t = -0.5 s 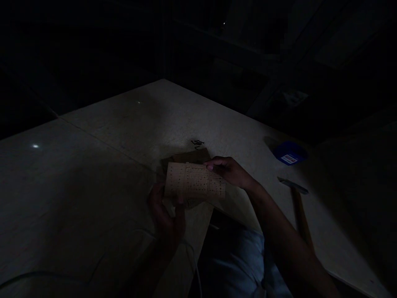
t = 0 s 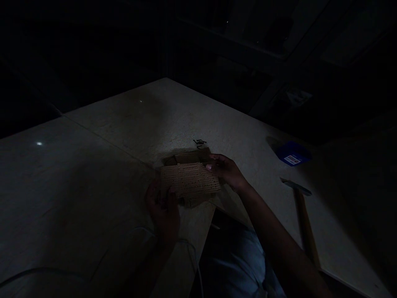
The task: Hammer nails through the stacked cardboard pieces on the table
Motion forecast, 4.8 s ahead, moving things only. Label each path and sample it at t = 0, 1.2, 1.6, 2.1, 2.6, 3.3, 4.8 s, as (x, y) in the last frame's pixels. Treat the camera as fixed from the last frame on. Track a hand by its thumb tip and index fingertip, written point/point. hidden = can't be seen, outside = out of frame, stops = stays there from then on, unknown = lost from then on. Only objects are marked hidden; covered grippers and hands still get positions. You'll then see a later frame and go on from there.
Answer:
small perforated cardboard piece: (190, 180) (190, 181) (218, 182) (222, 196) (219, 208) (213, 233) (202, 218)
perforated cardboard piece with rounded corner: (192, 157) (192, 157) (192, 157) (192, 157) (192, 157) (194, 176) (246, 184)
left hand: (172, 189)/(158, 182) (172, 191)/(157, 184) (185, 203)/(175, 187) (199, 210)/(185, 187) unknown
right hand: (206, 168)/(208, 158) (210, 178)/(210, 169) (229, 182)/(234, 176) (232, 195)/(237, 194) (235, 186)/(235, 181) (201, 181)/(203, 177) (235, 181)/(225, 182)

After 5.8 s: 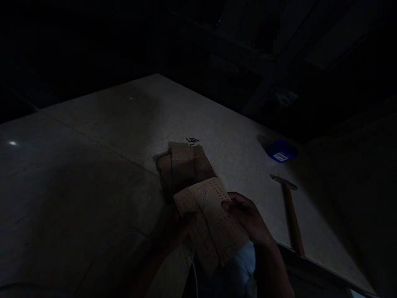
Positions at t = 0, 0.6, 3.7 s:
small perforated cardboard piece: (197, 228) (198, 207) hidden
perforated cardboard piece with rounded corner: (222, 220) (208, 242) hidden
rectangular perforated cardboard piece: (166, 173) (166, 173) (177, 176)
left hand: (195, 211)/(196, 202) (211, 236)/(212, 215) unknown
right hand: (225, 203)/(222, 202) (226, 197)/(223, 204) (188, 190)/(194, 182)

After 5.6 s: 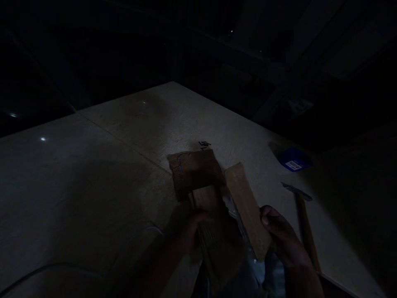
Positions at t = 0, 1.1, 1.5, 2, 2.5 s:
rectangular perforated cardboard piece: (247, 209) (222, 225) (221, 223) (225, 221) (231, 221)
left hand: (213, 218)/(211, 217) (205, 200)/(207, 202) (203, 199)/(205, 200) stops
right hand: (261, 217)/(263, 219) (244, 227)/(243, 217) (242, 228)/(240, 213) (243, 229)/(243, 207) (254, 228)/(249, 208)

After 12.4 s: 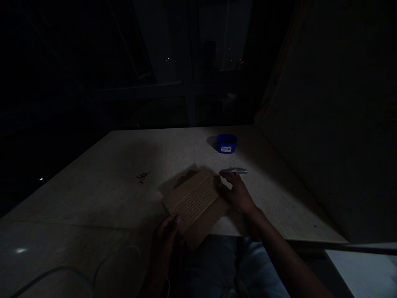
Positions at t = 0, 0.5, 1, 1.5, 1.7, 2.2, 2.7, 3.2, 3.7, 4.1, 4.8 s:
large corrugated cardboard sheet: (196, 207) (202, 205) (199, 209) (196, 202) (197, 203) (201, 204) (198, 206) (200, 206) (208, 204) (209, 201) (208, 199)
left hand: (180, 217)/(175, 218) (205, 229)/(196, 226) (178, 197)/(179, 200) (179, 190)/(177, 187) (182, 196)/(178, 189) (183, 201)/(178, 192) (196, 202)/(192, 184) (198, 202)/(192, 185) (191, 193)/(182, 182) (193, 198)/(189, 187) (200, 201)/(198, 189)
right hand: (220, 183)/(217, 175) (216, 196)/(209, 186) (220, 192)/(218, 184) unknown

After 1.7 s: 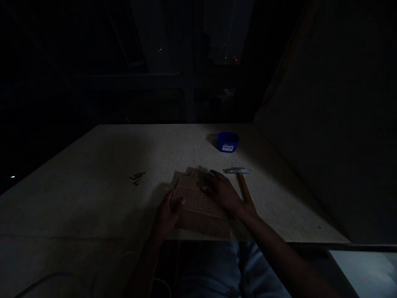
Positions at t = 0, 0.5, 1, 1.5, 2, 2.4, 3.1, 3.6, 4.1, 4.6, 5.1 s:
large corrugated cardboard sheet: (202, 207) (205, 208) (201, 210) (204, 210) (213, 208) (213, 204) (212, 202) (215, 205) stops
wooden-handled hammer: (244, 190) (244, 190) (244, 190) (244, 190) (244, 190) (244, 190) (244, 190) (244, 190) (245, 193) (165, 199) (128, 212)
left hand: (184, 200)/(178, 191) (185, 204)/(178, 194) (198, 205)/(193, 185) (200, 204)/(193, 186) (193, 196)/(182, 183) (196, 202)/(190, 189) (203, 204)/(200, 190) (205, 203)/(201, 190) (191, 199)/(187, 186) (138, 195)/(135, 189) (123, 191)/(127, 182)
right hand: (205, 187)/(205, 178) (200, 190)/(195, 179) (193, 200)/(190, 185) (198, 194)/(195, 181) (216, 190)/(220, 177) (230, 182)/(225, 176) (204, 199)/(196, 191) (225, 185)/(219, 180) (246, 192)/(247, 193) (188, 190)/(187, 186) (153, 205)/(156, 202)

